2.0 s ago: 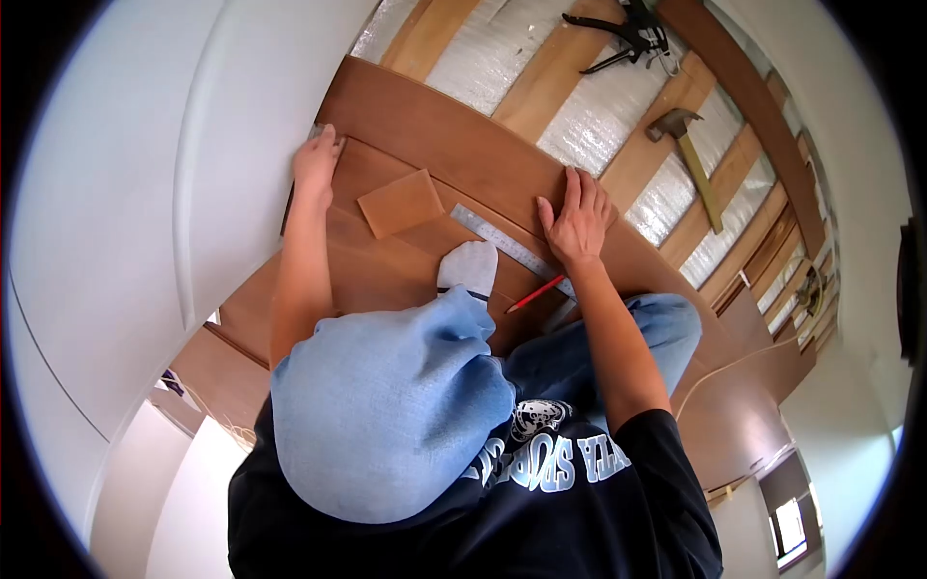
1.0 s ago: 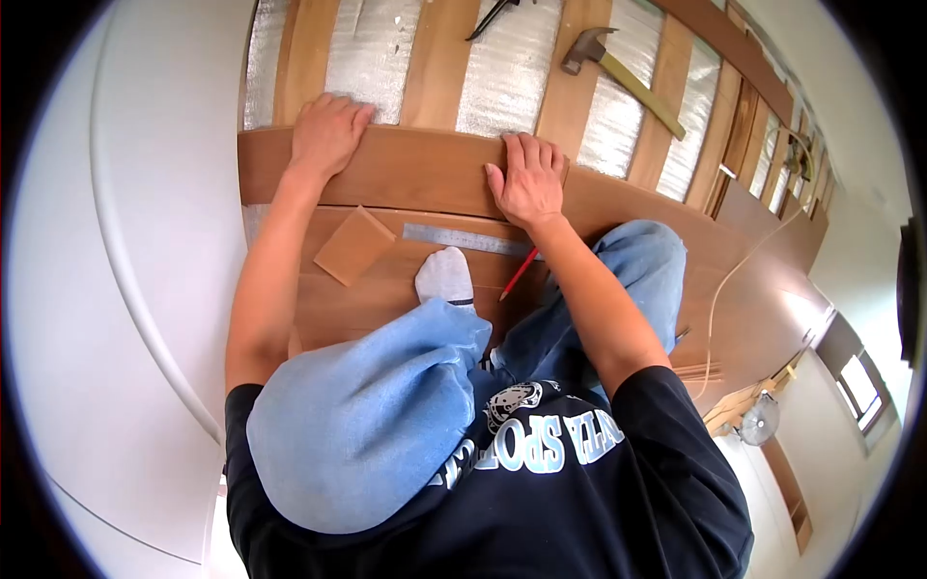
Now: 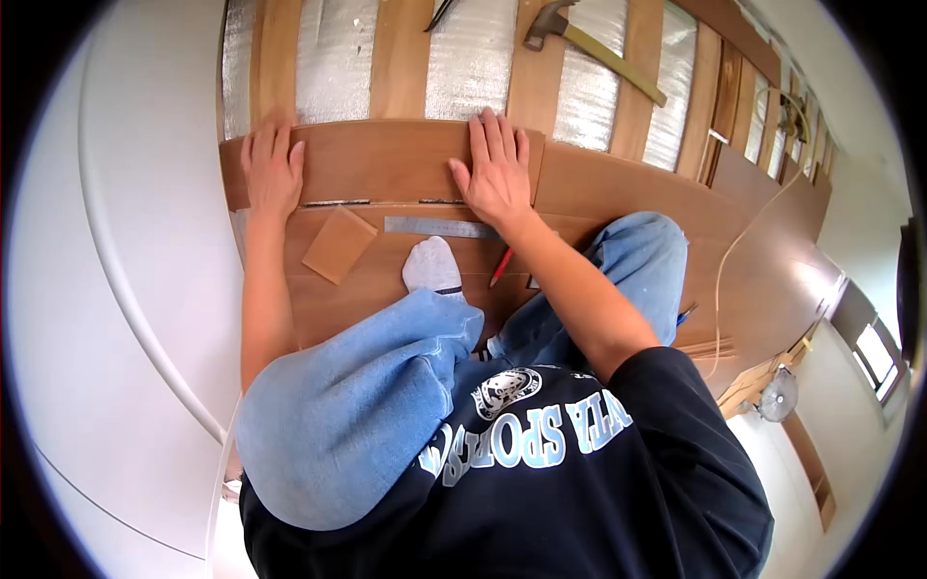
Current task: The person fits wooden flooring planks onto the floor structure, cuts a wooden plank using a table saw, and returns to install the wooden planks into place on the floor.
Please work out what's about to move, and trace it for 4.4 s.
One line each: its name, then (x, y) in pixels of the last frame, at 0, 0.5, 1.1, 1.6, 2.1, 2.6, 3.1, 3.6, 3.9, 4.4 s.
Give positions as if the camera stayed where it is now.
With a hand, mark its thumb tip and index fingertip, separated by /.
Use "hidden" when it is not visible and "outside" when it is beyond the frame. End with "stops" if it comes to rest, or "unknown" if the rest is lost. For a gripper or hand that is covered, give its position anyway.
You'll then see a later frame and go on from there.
long brown flooring plank: (380, 161) (386, 162) (388, 157) (377, 157) (366, 149) (384, 132) (378, 155) stops
claw hammer with yellow-green handle: (594, 49) (594, 49) (594, 49) (594, 49) (594, 49) (594, 49) (594, 49) (583, 39) (584, 81) (586, 83)
left hand: (297, 143)/(291, 115) (294, 161)/(279, 131) (294, 155)/(282, 126) (272, 190)/(250, 172) (259, 209)/(261, 207) (265, 215)/(253, 197) (246, 196)/(255, 201) stops
right hand: (454, 165)/(475, 123) (462, 189)/(484, 143) (472, 149)/(488, 115) (541, 101)/(554, 69) (380, 232)/(356, 201) (301, 215)/(268, 199) (506, 110)/(507, 92) (589, 58)/(591, 35) (595, 93)/(593, 75) (593, 100)/(590, 82)

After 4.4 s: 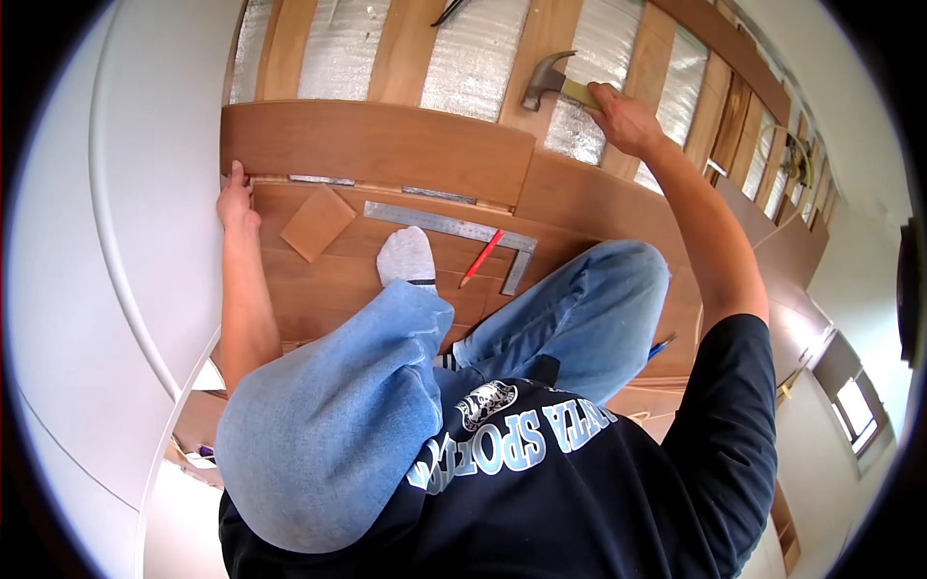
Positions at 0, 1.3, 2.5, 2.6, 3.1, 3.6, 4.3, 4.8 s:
claw hammer with yellow-green handle: (585, 96) (606, 97) stops
left hand: (239, 162)/(244, 167) (232, 156)/(234, 161) (228, 158)/(236, 158) (229, 159)/(236, 160) (231, 154)/(237, 158) (231, 153)/(241, 164) (240, 152)/(246, 157) (269, 130)/(247, 109)
right hand: (589, 111)/(589, 93) (495, 201)/(492, 132) (506, 202)/(527, 148) (507, 204)/(526, 150) (507, 201)/(522, 148) (503, 200)/(518, 144) (509, 203)/(551, 145) (499, 202)/(540, 137)

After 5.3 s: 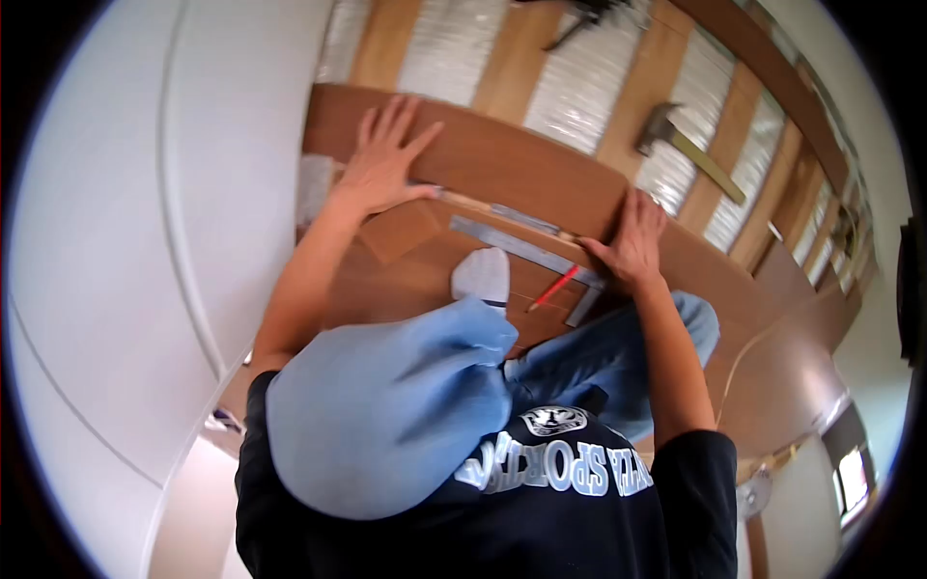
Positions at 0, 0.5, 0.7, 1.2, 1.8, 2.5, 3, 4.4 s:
long brown flooring plank: (475, 153) (475, 150) (475, 151) (470, 150) (469, 152) (471, 153) (470, 149) (458, 130)
claw hammer with yellow-green handle: (692, 151) (692, 151) (692, 151) (682, 146) (673, 156) (696, 155) (696, 155) (525, 169)
left hand: (432, 180)/(436, 116) (426, 177)/(466, 111) (424, 178)/(468, 114) (384, 166)/(406, 93) (378, 168)/(408, 94) (374, 168)/(408, 96) (376, 169)/(409, 96) (412, 252)/(399, 237)
right hand: (586, 240)/(632, 186) (590, 236)/(632, 190) (588, 237)/(631, 190) (688, 162)/(696, 136) (677, 172)/(682, 153) (590, 238)/(641, 189) (589, 238)/(635, 191) (545, 164)/(530, 152)

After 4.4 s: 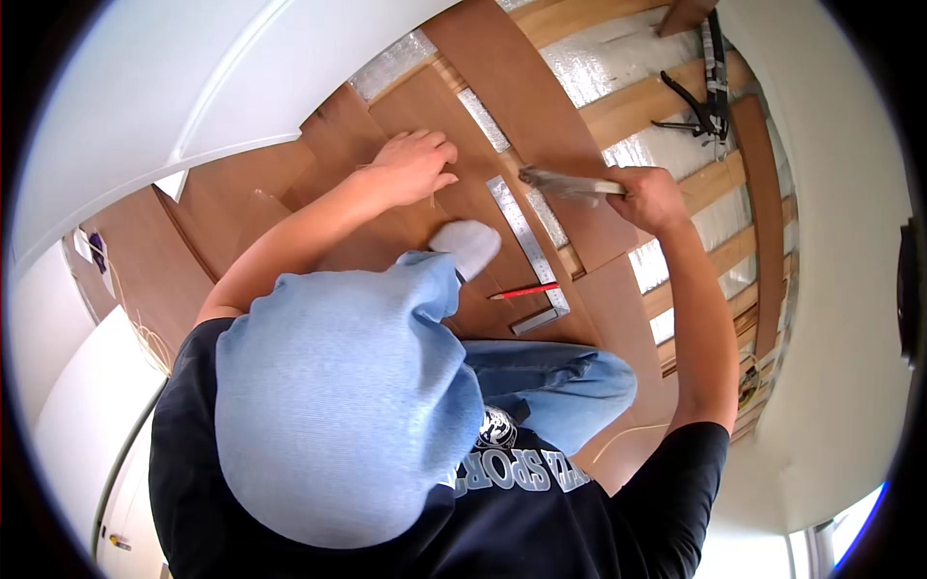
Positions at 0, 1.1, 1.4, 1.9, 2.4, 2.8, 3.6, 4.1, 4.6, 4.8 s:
long brown flooring plank: (542, 123) (542, 123) (542, 123) (542, 123) (542, 123) (525, 140) (521, 131) (523, 133) (511, 132) (546, 137)
claw hammer with yellow-green handle: (594, 185) (571, 150) (575, 158) (571, 149) (588, 164) (675, 246) (676, 262) stops
left hand: (449, 180)/(445, 160) (481, 124)/(485, 141) (555, 157)/(545, 168) (549, 133)/(550, 153) (449, 61)/(452, 67) (435, 42)/(420, 39) (425, 29)/(426, 31) (431, 24)/(430, 29) (433, 29)/(430, 31) (439, 28)/(436, 32)
right hand: (615, 193)/(610, 177) (589, 131)/(589, 133) (588, 126)/(587, 128) (583, 122)/(587, 125) (612, 154)/(603, 144) (667, 250)/(680, 251) (630, 229)/(639, 219) (628, 221)/(637, 215) (573, 84)/(582, 75) (530, 42)/(538, 48)

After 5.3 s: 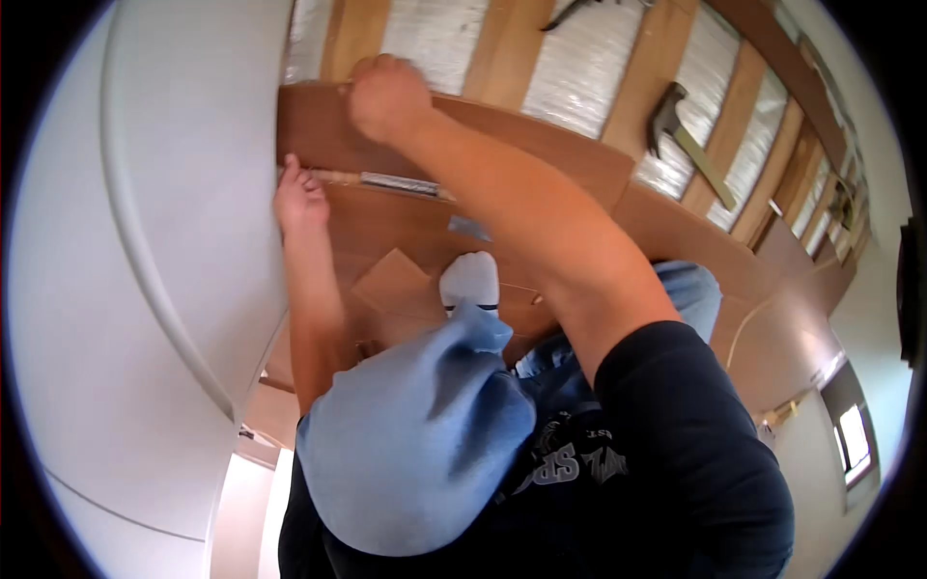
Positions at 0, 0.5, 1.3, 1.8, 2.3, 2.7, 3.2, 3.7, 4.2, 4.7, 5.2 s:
long brown flooring plank: (471, 127) (435, 137) (465, 128) (465, 127) (457, 127) (461, 128) (458, 147) (475, 69) (468, 110) (508, 123) (566, 95)
claw hammer with yellow-green handle: (691, 146) (691, 146) (688, 139) (685, 144) (684, 138) (701, 123) stops
small square wood offcut: (391, 284) (391, 284) (391, 284) (391, 284) (391, 284) (391, 284) (391, 284) (391, 284) (391, 284) (410, 216) (542, 109)
left hand: (289, 153)/(293, 161) (290, 155)/(291, 155) (295, 144)/(292, 152) (292, 146)/(292, 149) (282, 145)/(286, 141) (279, 151)/(283, 154) (282, 152)/(281, 150) (295, 78)/(297, 77) (372, 289)/(332, 262) (425, 253)/(383, 208) (553, 125)/(560, 49)
right hand: (344, 91)/(369, 78) (468, 99)/(479, 77) (690, 176)/(703, 167) (700, 173)/(710, 154) (695, 168)/(704, 153) (638, 183)/(663, 142) (583, 226)/(585, 162) (615, 159)/(619, 95) (628, 185)/(634, 141) (625, 253)/(644, 224) (664, 197)/(682, 188)

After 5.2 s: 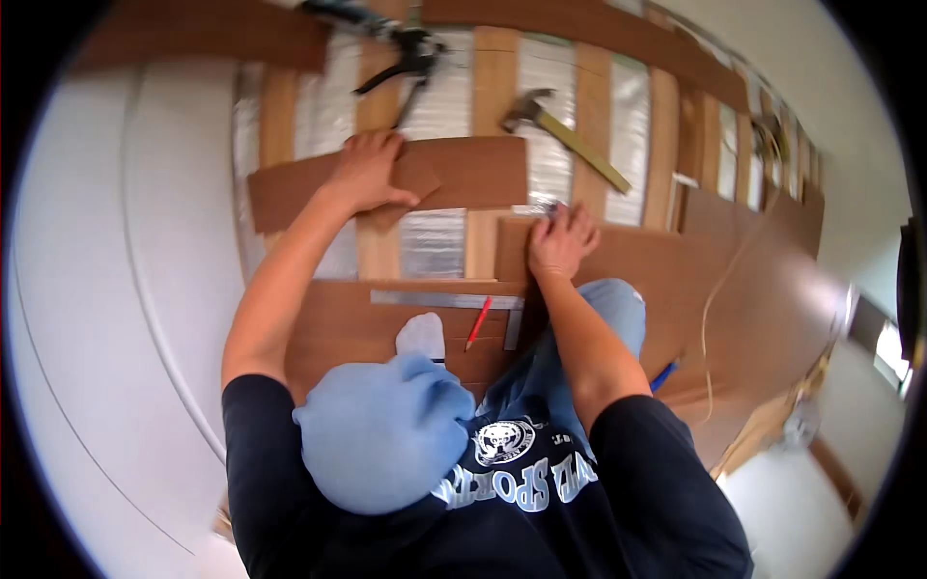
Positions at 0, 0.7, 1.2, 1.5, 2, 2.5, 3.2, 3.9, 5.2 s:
long brown flooring plank: (413, 171) (511, 212) outside outside outside outside outside outside outside
small square wood offcut: (406, 188) (457, 215) outside hidden outside outside hidden hidden hidden
left hand: (409, 197)/(398, 139) (476, 254)/(458, 203) outside unknown
right hand: (544, 219)/(562, 204) (580, 245)/(598, 226) outside outside outside outside outside outside outside

